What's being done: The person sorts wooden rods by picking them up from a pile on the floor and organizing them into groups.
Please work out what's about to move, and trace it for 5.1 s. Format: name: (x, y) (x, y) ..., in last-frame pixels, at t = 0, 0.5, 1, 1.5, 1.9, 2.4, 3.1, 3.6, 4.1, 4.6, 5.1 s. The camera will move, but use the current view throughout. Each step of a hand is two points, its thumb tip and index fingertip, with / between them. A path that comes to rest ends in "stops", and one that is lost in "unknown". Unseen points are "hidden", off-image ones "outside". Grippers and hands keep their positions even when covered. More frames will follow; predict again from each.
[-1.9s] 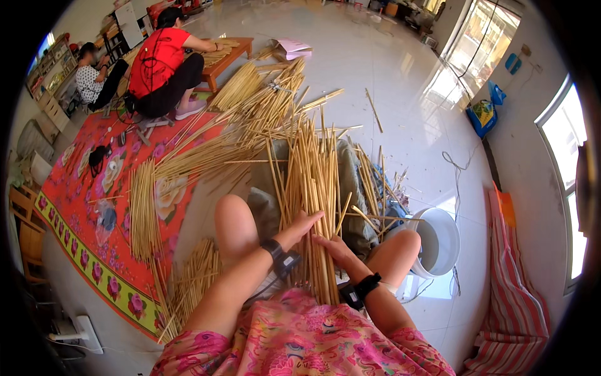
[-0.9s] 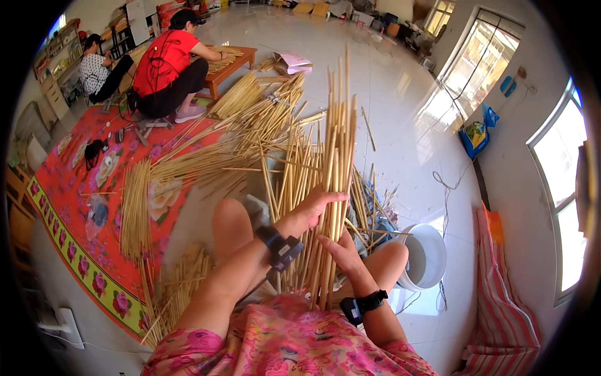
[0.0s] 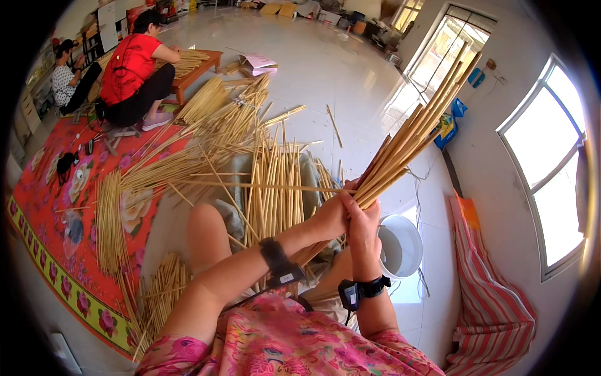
thick bundle of wooden rods: (366, 188) (357, 190) (361, 196) (388, 194) (358, 182) (362, 180) (342, 184) (344, 176) (328, 201) (352, 176) (322, 190)
pair of wooden rods: hidden hidden hidden hidden (218, 252) (200, 200) (313, 182) hidden hidden hidden hidden
left hand: (365, 215)/(368, 186) (341, 230)/(346, 187) (265, 223)/(262, 196) (210, 213)/(200, 215) (206, 240)/(209, 240) (208, 201)/(209, 200) (304, 205)/(307, 197) (326, 205)/(320, 179) (317, 236)/(312, 201) (334, 230)/(327, 178) (262, 215)/(252, 198)
right hand: (344, 195)/(354, 185) (337, 192)/(340, 189) (345, 196)/(352, 188) (377, 182)/(389, 169) (352, 177)/(357, 161) (345, 181)/(352, 163) (323, 190)/(326, 184) (324, 175)/(338, 160) (310, 211)/(315, 201) (335, 177)/(340, 170) (314, 185)/(314, 187)

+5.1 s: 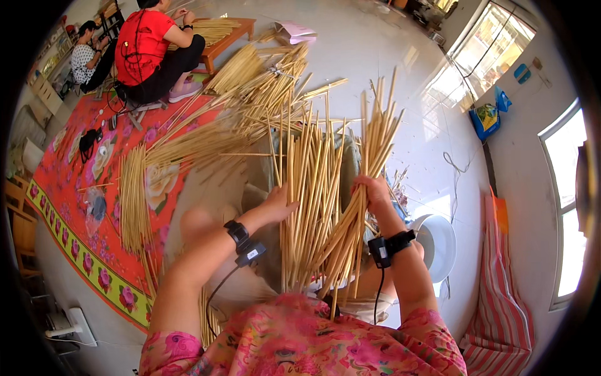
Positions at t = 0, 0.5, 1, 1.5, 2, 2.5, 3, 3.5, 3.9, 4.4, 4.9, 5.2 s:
thick bundle of wooden rods: (366, 183) (337, 188) hidden hidden hidden hidden hidden hidden hidden hidden hidden hidden
single wooden rod: hidden hidden hidden (357, 231) (417, 270) hidden hidden hidden hidden hidden hidden hidden
thin wooden rod: hidden (392, 224) (392, 224) (392, 224) (392, 224) (392, 224) (392, 223) (395, 185) (372, 160) (408, 157) hidden hidden
left hand: (297, 203)/(286, 182) (292, 192)/(288, 190) (309, 193)/(290, 187) (307, 204)/(290, 195) (304, 202)/(282, 193) (287, 171)/(291, 184) (299, 190)/(283, 184) (296, 191)/(283, 187) (302, 191)/(287, 184) (303, 194)/(281, 186) (307, 198)/(282, 194) (305, 202)/(280, 188)
right hand: (358, 177)/(358, 178) (329, 187)/(336, 182) (335, 218)/(351, 202) (351, 248)/(358, 240) (459, 277)/(445, 270) (331, 274)/(325, 260) (365, 227)/(370, 231) (371, 188)/(374, 184) (344, 180)/(348, 178) (390, 177)/(388, 173) (326, 233)/(342, 222) (327, 221)/(334, 214)

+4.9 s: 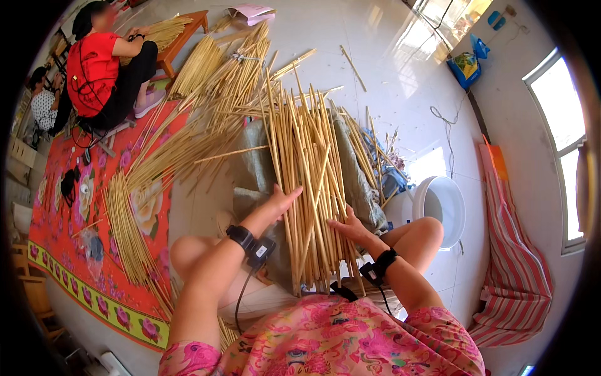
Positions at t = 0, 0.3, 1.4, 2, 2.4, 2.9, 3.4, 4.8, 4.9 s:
single wooden rod: (316, 202) (316, 202) (323, 213) (338, 204) (329, 163) (336, 147) hidden hidden hidden
small bunch of long wooden rods: hidden hidden hidden hidden (332, 138) (321, 126) (282, 130) (286, 137) (287, 137)
left hand: (301, 187)/(274, 187) (300, 191)/(270, 181) (293, 185)/(270, 167) (304, 175)/(293, 166) (320, 174)/(329, 173) (310, 175)/(318, 175) (283, 164)/(288, 166) (290, 168)/(295, 171) (291, 168)/(296, 171)
right hand: (330, 219)/(344, 202) (327, 206)/(334, 196) (315, 190)/(325, 180) (327, 168)/(328, 170) (332, 144)/(332, 150) (337, 142)/(329, 139) (339, 186)/(348, 177) (329, 176)/(332, 179) (327, 173)/(329, 177)

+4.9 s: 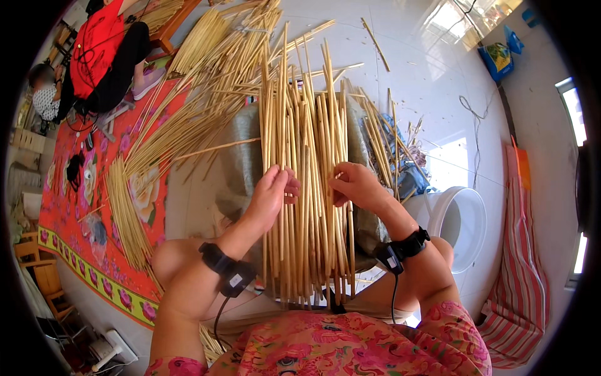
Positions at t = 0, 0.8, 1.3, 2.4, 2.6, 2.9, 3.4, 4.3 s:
small bunch of long wooden rods: (283, 132) (244, 115) (208, 121) (445, 146) (458, 158) (395, 118) (412, 139) (405, 129)
left hand: (285, 171)/(292, 174) (248, 156)/(261, 160) (216, 164)/(234, 168) (322, 190)/(332, 180) (337, 207)/(347, 197) (331, 186)/(346, 189) (308, 180)/(324, 194) (291, 197)/(278, 192)
right hand: (330, 180)/(332, 183) (327, 145)/(330, 140) (310, 74)/(313, 83) unknown

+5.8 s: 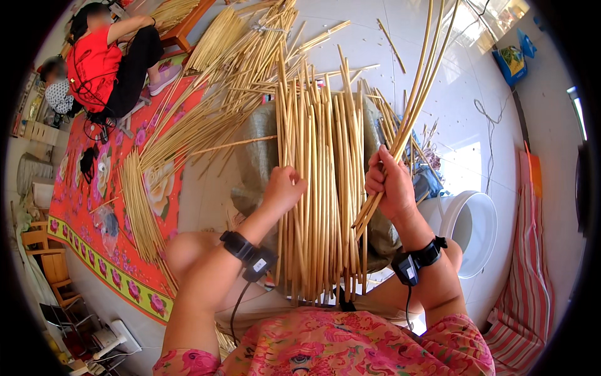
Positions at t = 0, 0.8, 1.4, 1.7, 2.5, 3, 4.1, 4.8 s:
small bunch of long wooden rods: (404, 136) (404, 135) (406, 134) (404, 133) (368, 153) (336, 164) (412, 142) (412, 142)
left hand: (303, 182)/(295, 182) (318, 184)/(312, 174) (320, 180)/(311, 182) (322, 180)/(312, 183) (311, 140)/(307, 149) (320, 149)/(315, 147) (333, 207)/(339, 185) (310, 197)/(299, 163)
right hand: (383, 146)/(377, 162) (384, 148)/(378, 164) (385, 150)/(378, 165) (382, 151)/(375, 166) (349, 172)/(333, 176) (338, 181)/(332, 190) (399, 144)/(389, 146) (401, 142)/(390, 144)

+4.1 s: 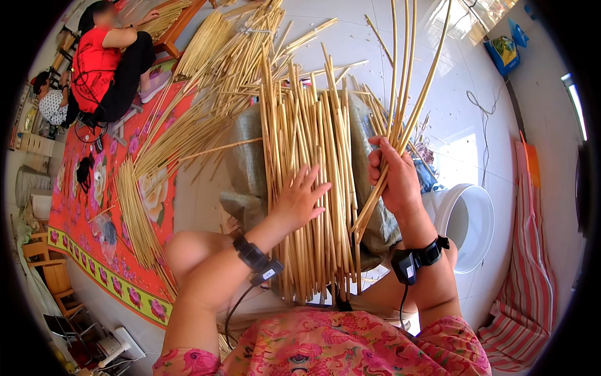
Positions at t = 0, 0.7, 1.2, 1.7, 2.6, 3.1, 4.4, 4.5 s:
small bunch of long wooden rods: (397, 136) (397, 137) (395, 135) (389, 134) stops
left hand: (322, 206)/(327, 184) (299, 197)/(287, 163) (313, 196)/(305, 163) (302, 184)/(295, 168) (292, 186)/(288, 181) (296, 183)/(289, 181) (302, 170)/(297, 158) (298, 170)/(295, 159)
right hand: (384, 139)/(373, 142) (386, 137)/(374, 140) (383, 139)/(372, 142) (377, 139)/(367, 142) (373, 143)/(362, 147) stops

